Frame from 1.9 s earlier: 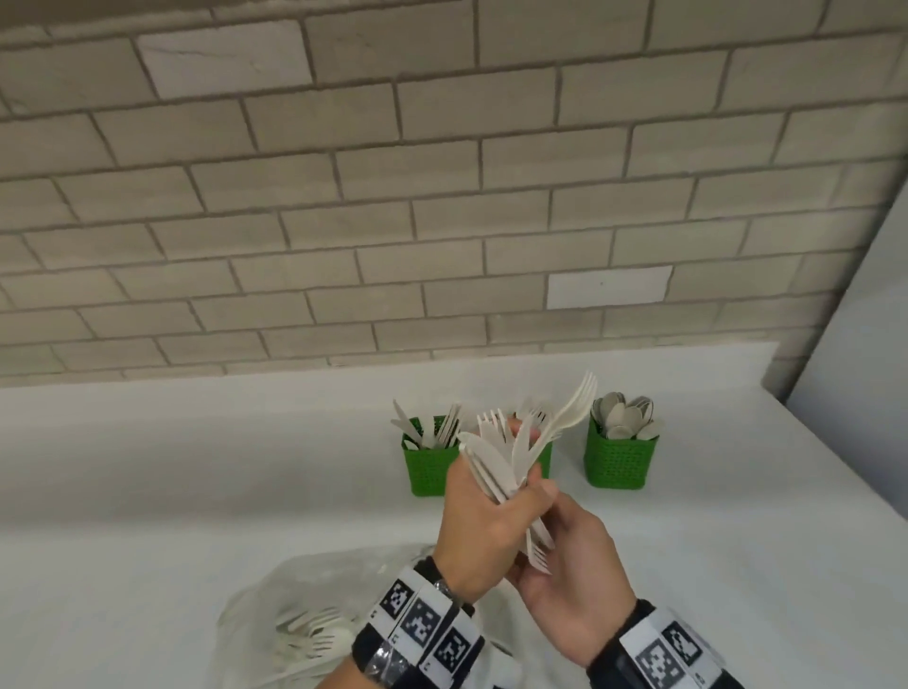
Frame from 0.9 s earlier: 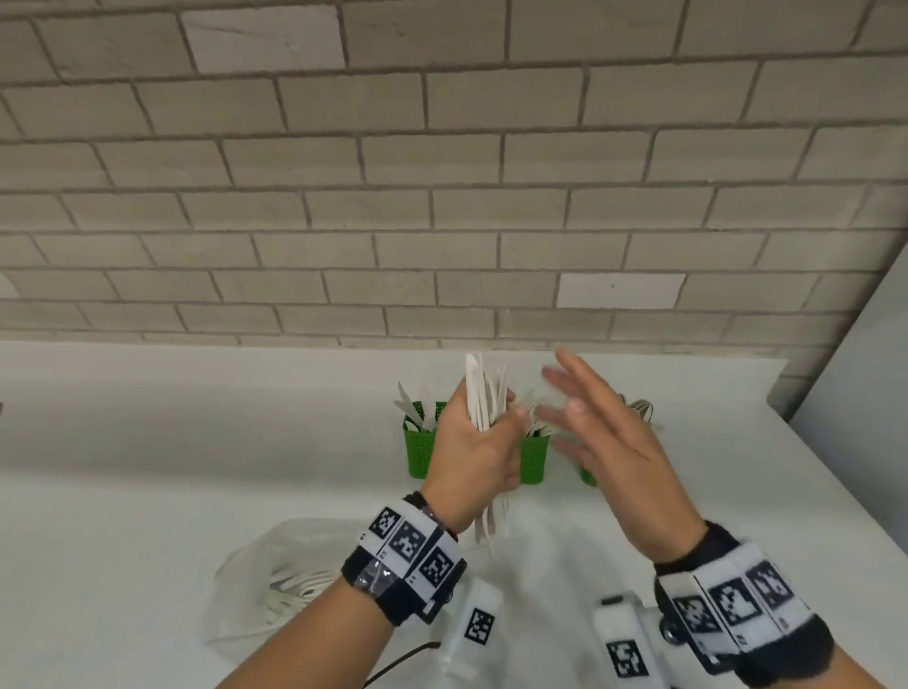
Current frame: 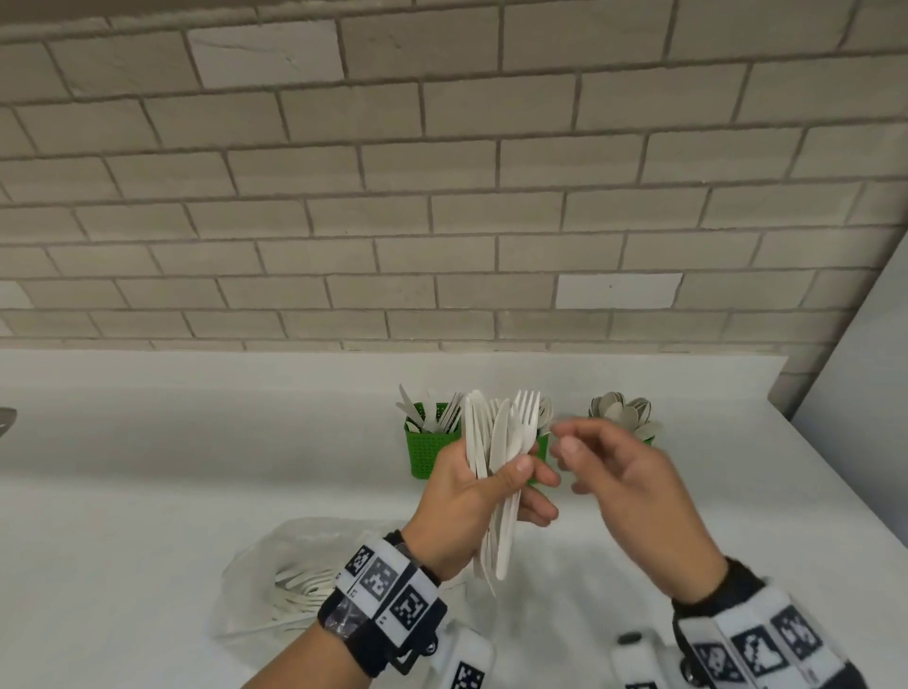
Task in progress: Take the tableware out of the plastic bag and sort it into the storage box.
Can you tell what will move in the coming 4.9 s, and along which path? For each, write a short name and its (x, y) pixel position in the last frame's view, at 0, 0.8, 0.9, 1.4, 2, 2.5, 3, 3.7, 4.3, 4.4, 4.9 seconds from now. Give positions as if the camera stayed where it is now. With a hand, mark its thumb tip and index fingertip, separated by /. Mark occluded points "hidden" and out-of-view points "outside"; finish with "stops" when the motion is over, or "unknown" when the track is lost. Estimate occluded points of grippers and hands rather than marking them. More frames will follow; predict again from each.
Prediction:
bunch of white plastic knives and forks: (499, 469) (485, 496) (488, 495) (482, 498) (468, 500) (466, 496) (463, 500) (448, 487) (443, 500) (443, 505) (367, 511)
bunch of white plastic forks: hidden (584, 430) (555, 455) (553, 457) (559, 430) (529, 451) (529, 449) (560, 427) (508, 453) (509, 455) (504, 360)
white plastic knife: hidden hidden hidden hidden hidden hidden hidden (473, 466) (469, 476) (470, 485) (446, 402)
left hand: (531, 456)/(542, 450) (524, 490)/(533, 472) (526, 485)/(535, 475) (515, 483)/(522, 478) (509, 477)/(518, 482) (495, 458)/(512, 438) (494, 459)/(520, 440) (481, 449)/(493, 440) (475, 458)/(492, 440) (474, 465)/(491, 447) (375, 455)/(394, 475)
right hand: (566, 443)/(552, 428) (551, 414)/(554, 428) (511, 469)/(522, 471) (517, 458)/(515, 474) (553, 402)/(541, 412) (513, 478)/(490, 445) (489, 447)/(484, 457) (524, 426)/(532, 414) (468, 470)/(457, 460) (471, 475)/(454, 459) (470, 366)/(471, 384)

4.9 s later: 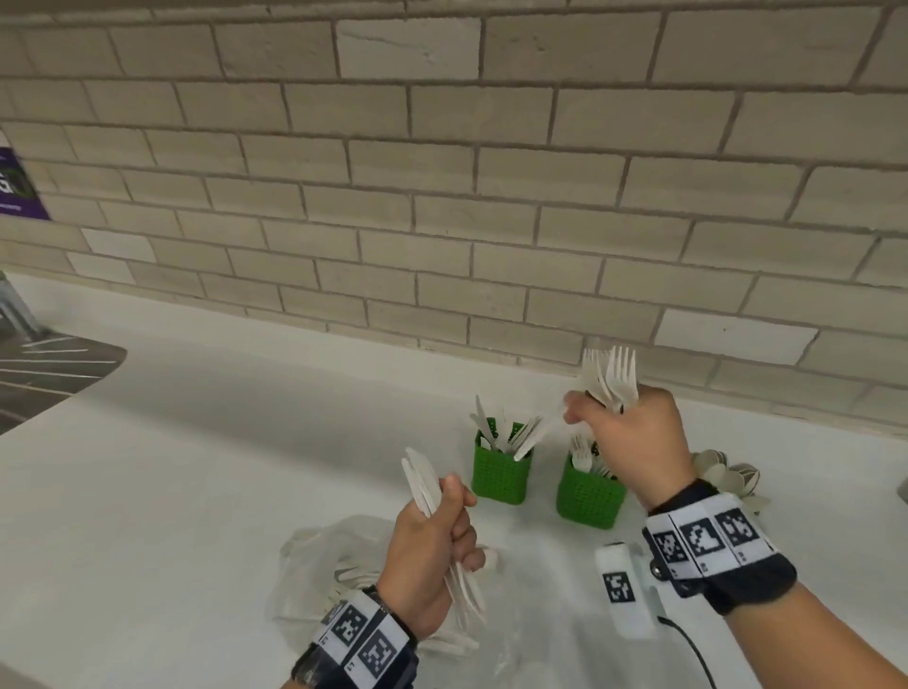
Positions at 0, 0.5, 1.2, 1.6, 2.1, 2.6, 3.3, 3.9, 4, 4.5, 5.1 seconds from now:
bunch of white plastic knives and forks: (440, 528) (409, 532) (500, 539) (523, 549) (520, 547) (508, 555) (452, 547) (411, 529) (414, 528) (415, 525) (546, 540)
bunch of white plastic forks: (614, 398) (519, 419) (589, 482) (628, 498) (639, 501) (629, 478) (631, 399) (519, 368) (512, 361) (509, 409) (641, 485)
few white plastic knives: hidden hidden (529, 513) (560, 549) (561, 552) (557, 547) (552, 457) (503, 413) (502, 409) (490, 431) hidden
left hand: (457, 472)/(471, 496) (421, 491)/(420, 497) (525, 489)/(542, 504) (546, 503)/(567, 515) (546, 502)/(561, 519) (543, 491)/(573, 516) (453, 470)/(494, 492) (370, 438)/(429, 463) (369, 440)/(429, 465) (387, 442)/(430, 462) (602, 511)/(578, 533)
right hand: (573, 396)/(571, 417) (508, 426)/(509, 436) (531, 479)/(535, 500) (577, 498)/(572, 508) (579, 501)/(577, 496) (571, 490)/(578, 496) (588, 402)/(591, 412) (507, 375)/(512, 373) (503, 370)/(507, 370) (506, 423)/(511, 425) (595, 460)/(610, 496)

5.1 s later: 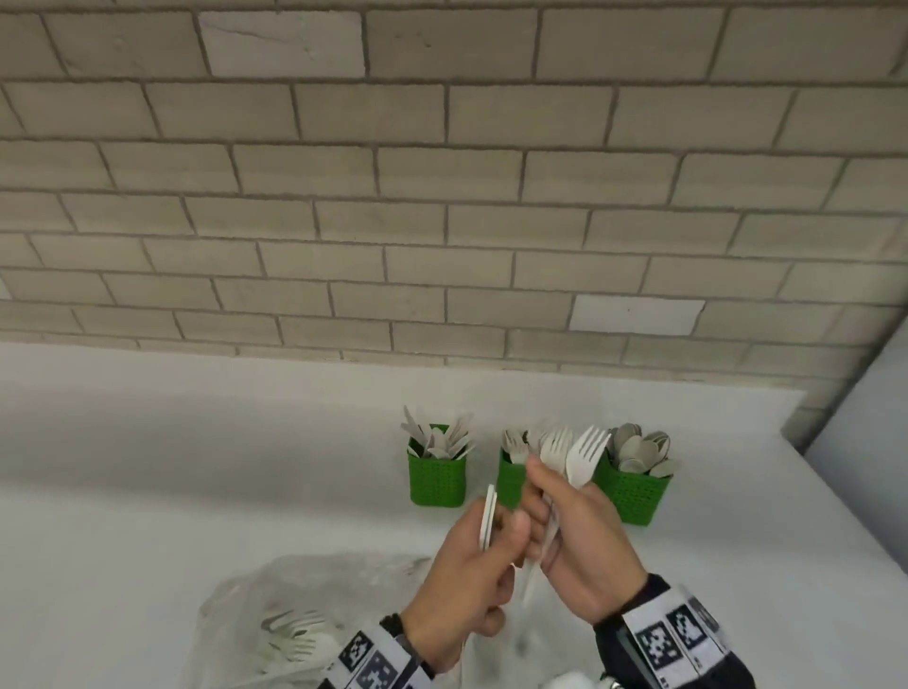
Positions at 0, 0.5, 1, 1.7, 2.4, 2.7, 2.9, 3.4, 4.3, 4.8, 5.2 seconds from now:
bunch of white plastic knives and forks: (482, 547) (534, 551) (515, 549) (392, 554) (403, 544) (396, 543) (392, 545) (405, 542) (441, 532) (532, 533) hidden
bunch of white plastic forks: (566, 476) (627, 509) (605, 492) (565, 401) (553, 416) (572, 390) (564, 406) hidden hidden hidden hidden
white plastic fork: hidden hidden hidden hidden hidden hidden hidden hidden (447, 541) (538, 531) (501, 576)
left hand: (531, 510)/(515, 532) (595, 564)/(573, 544) (552, 530)/(546, 565) (406, 492)/(419, 529) (416, 479)/(427, 516) (410, 480)/(419, 517) (411, 481)/(417, 517) (423, 478)/(431, 515) (392, 440)/(438, 477) (482, 575)/(494, 557) (505, 550)/(534, 555)
right hand: (522, 457)/(538, 492) (570, 481)/(590, 515) (562, 467)/(576, 519) (543, 374)/(547, 411) (523, 394)/(547, 409) (539, 377)/(555, 388) (530, 395)/(548, 407) (542, 387)/(541, 374) (463, 609)/(468, 575) (583, 512)/(573, 493) (535, 513)/(519, 479)

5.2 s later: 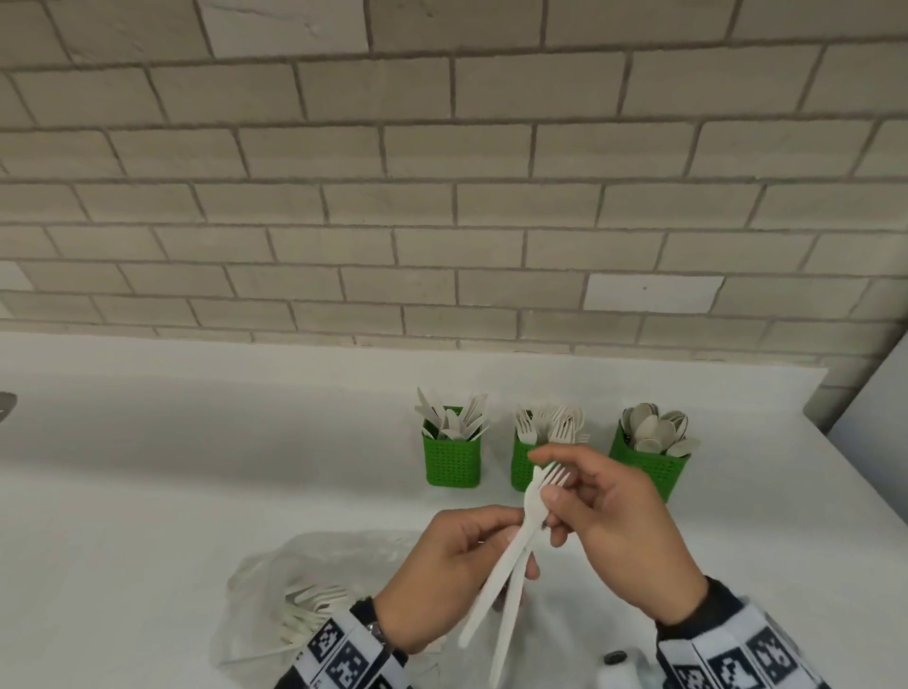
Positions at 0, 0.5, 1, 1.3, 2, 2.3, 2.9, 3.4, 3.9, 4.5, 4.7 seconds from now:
white plastic fork: (514, 551) (555, 544) (585, 540) (590, 474) (547, 427) hidden hidden hidden hidden hidden hidden
white plastic knife: (512, 604) (435, 379) (451, 415) hidden hidden hidden hidden hidden hidden hidden hidden
clear plastic bag: (333, 611) (333, 611) (333, 611) (333, 611) (333, 611) (333, 611) (333, 611) (362, 630) (347, 636) (354, 632) (357, 632)
bunch of white plastic spoons and mixed cutlery: hidden hidden hidden hidden hidden hidden hidden (301, 643) (287, 655) (298, 645) (321, 623)
left hand: (517, 526)/(547, 531) (432, 362)/(414, 368) (441, 402)/(438, 406) (441, 402)/(442, 393) (360, 394)/(376, 386) (291, 432)/(310, 429) (256, 660)/(203, 627) (211, 656)/(207, 646) (196, 674)/(186, 665) (195, 658)/(187, 641) (199, 653)/(200, 630)
right hand: (547, 490)/(530, 457) (587, 509)/(579, 497) (620, 513)/(610, 497) (629, 448)/(615, 430) (557, 413)/(542, 408) (553, 425)/(540, 403) outside (308, 668)/(307, 602) (294, 670)/(291, 661) (283, 642)/(301, 621) (304, 662)/(298, 608)

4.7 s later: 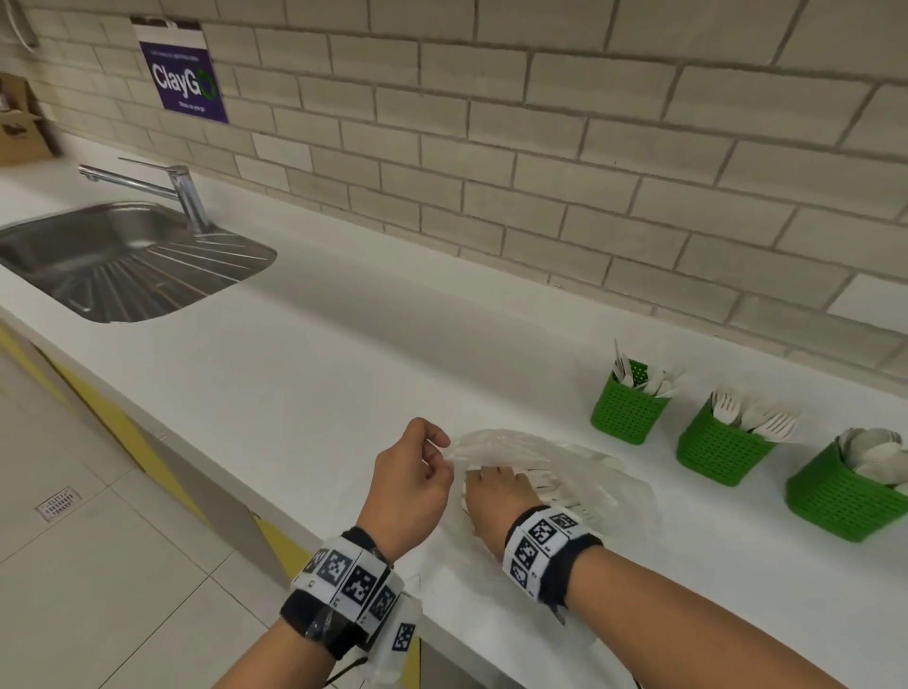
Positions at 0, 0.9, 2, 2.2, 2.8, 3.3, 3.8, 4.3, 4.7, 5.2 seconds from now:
clear plastic bag: (542, 504) (556, 501) (553, 502) (564, 506) (553, 484) stops
bunch of white plastic spoons and mixed cutlery: (497, 490) (512, 482) (568, 486) (629, 440) (728, 433) (760, 456) (723, 469) (688, 446) (785, 476) (731, 435)
left hand: (442, 460)/(449, 444) (465, 454)/(476, 439) (475, 450)/(486, 435) (504, 434)/(499, 434) (815, 465)/(807, 457) (808, 458)/(838, 465) (743, 422)/(764, 443) (705, 395)/(697, 405) (805, 403)/(789, 456) (761, 399)/(759, 419)
right hand: (480, 511)/(478, 472) (540, 500)/(522, 472) (587, 516)/(578, 498) (613, 476)/(617, 471) (709, 479)/(704, 410) (765, 523)/(782, 461) (771, 507)/(737, 476) (821, 555)/(790, 526) (824, 484)/(779, 498) (834, 520)/(845, 475)

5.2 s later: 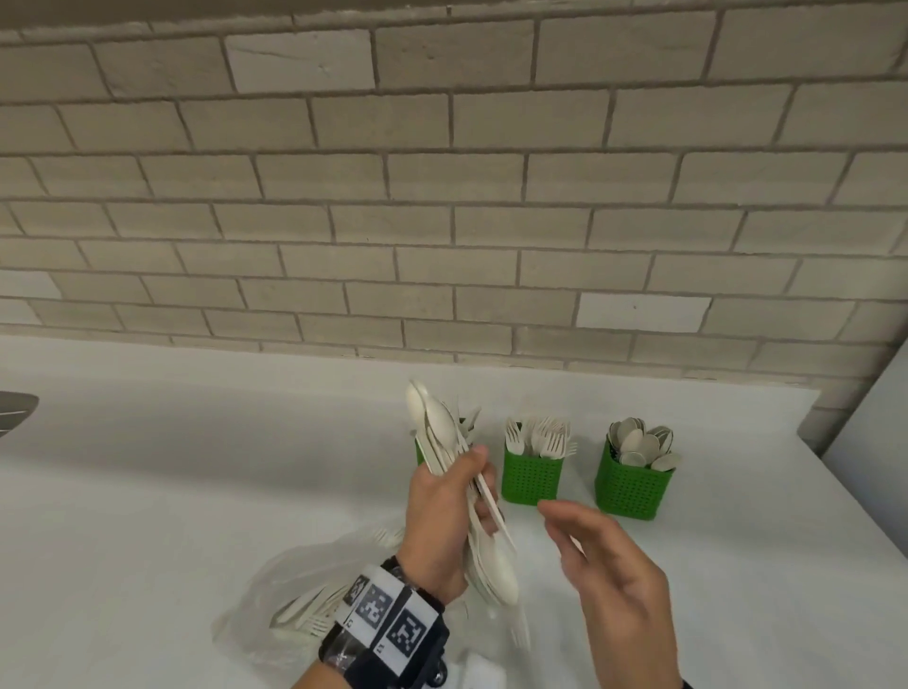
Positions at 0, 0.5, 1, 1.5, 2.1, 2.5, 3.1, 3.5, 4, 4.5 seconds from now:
bunch of white plastic spoons and mixed cutlery: (465, 497) (484, 511) (480, 506) (468, 518) (442, 534) (417, 542) (414, 533) (403, 527) (419, 534) (468, 552)
white plastic knife: hidden hidden hidden (503, 542) (473, 520) (505, 519) (520, 579) (526, 587) (620, 514) (512, 534)
white plastic spoon: hidden hidden hidden hidden hidden (454, 565) (449, 539) (452, 546) (564, 467) (503, 519)
left hand: (487, 450)/(484, 472) (536, 494)/(514, 478) (550, 517)/(524, 485) (510, 509)/(497, 502) (489, 532)/(493, 494) (456, 529)/(467, 488) (469, 538)/(473, 489) (448, 510)/(444, 485) (451, 498)/(464, 503) (512, 532)/(526, 531)
right hand: (546, 559)/(544, 511) (551, 519)/(488, 514) (531, 513)/(492, 488) (538, 554)/(519, 559) (491, 599)/(501, 595) (541, 547)/(555, 558) (465, 576)/(470, 591) (467, 605)/(485, 608) (623, 456)/(615, 468) (488, 458)/(497, 475)

